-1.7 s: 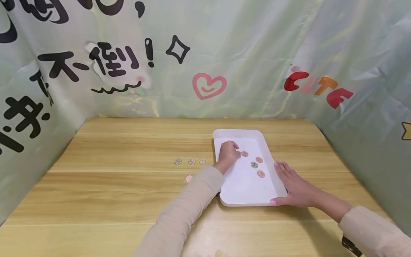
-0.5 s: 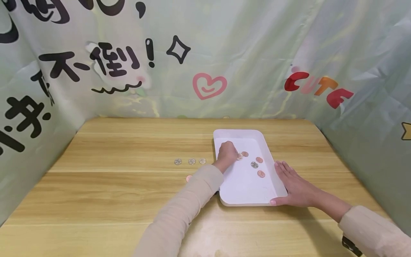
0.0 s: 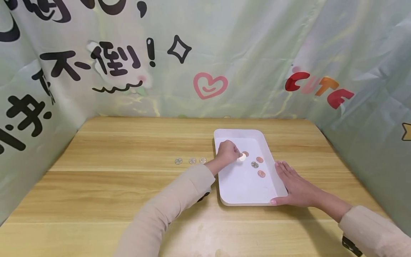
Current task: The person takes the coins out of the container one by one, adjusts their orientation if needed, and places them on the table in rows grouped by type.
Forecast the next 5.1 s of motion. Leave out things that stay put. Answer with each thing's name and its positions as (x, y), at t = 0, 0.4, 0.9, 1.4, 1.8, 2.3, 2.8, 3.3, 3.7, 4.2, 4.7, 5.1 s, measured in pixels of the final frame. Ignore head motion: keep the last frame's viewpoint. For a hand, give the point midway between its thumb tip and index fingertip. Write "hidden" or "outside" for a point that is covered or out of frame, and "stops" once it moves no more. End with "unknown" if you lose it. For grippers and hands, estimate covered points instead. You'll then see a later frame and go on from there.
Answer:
small silver coin: (242, 157) (239, 159) (231, 160) (212, 161) (200, 160) (186, 158) (168, 158) (164, 161) stops
left hand: (244, 156) (240, 158) (231, 160) (212, 161) (200, 161) (186, 159) (167, 159) (162, 162) (163, 163) (168, 156) (186, 154) (203, 153)

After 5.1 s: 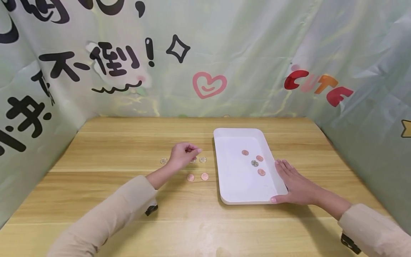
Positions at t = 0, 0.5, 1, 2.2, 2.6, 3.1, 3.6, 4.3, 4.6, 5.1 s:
copper coin: (261, 172) (261, 172) (261, 172) (261, 172) (262, 173) (262, 172) (259, 174) (248, 166) (239, 163) (221, 165)
left hand: (203, 152) (218, 153) (237, 154) (266, 168) (266, 172) (264, 174) (261, 172) (249, 166) (240, 162) (221, 166)

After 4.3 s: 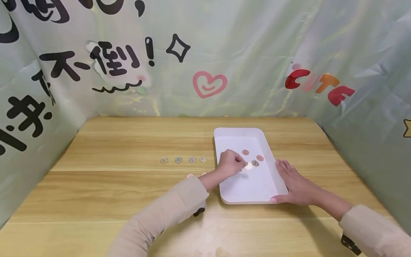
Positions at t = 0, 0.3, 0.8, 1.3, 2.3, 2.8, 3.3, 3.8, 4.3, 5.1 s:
copper coin: (249, 166) (239, 162) (221, 164) (200, 167) (180, 177) stops
left hand: (250, 165) (241, 162) (221, 165) (200, 169) (180, 178) (179, 180) (183, 171) (209, 162) (230, 158) (258, 135)

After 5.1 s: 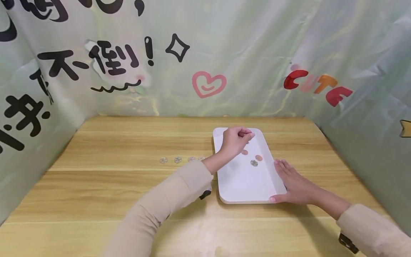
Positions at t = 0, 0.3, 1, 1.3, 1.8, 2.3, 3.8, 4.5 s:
silver coin: (254, 163) (254, 163) (254, 163) (254, 163) (255, 164) hidden (237, 146) (213, 150)
left hand: (257, 134) (263, 128) (262, 154) (259, 161) (257, 161) unknown

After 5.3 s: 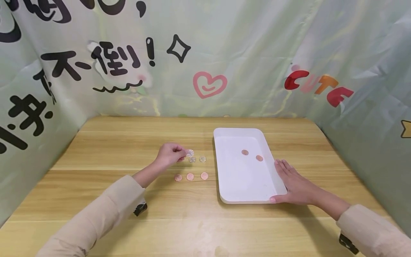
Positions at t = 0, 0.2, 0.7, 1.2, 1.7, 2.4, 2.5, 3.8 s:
silver coin: (190, 153) (183, 153) (168, 154) (157, 156) (153, 160) stops
left hand: (189, 154) (182, 154) (168, 155) (156, 158) (152, 163) (150, 162) (149, 159) (191, 145)

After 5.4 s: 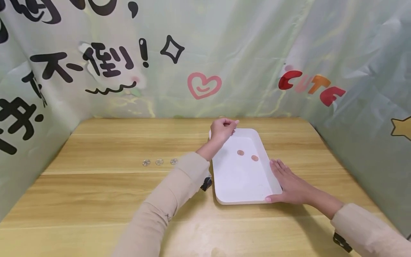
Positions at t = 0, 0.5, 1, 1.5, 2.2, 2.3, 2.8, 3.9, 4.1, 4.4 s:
copper coin: (241, 153) (241, 153) (241, 153) (241, 153) (241, 154) (241, 154) (247, 148) (241, 152) (236, 154) (227, 156)
left hand: (241, 123) (251, 127) (244, 141) (245, 152) (244, 153) (244, 153) (249, 147) (241, 154) (236, 155) (227, 158)

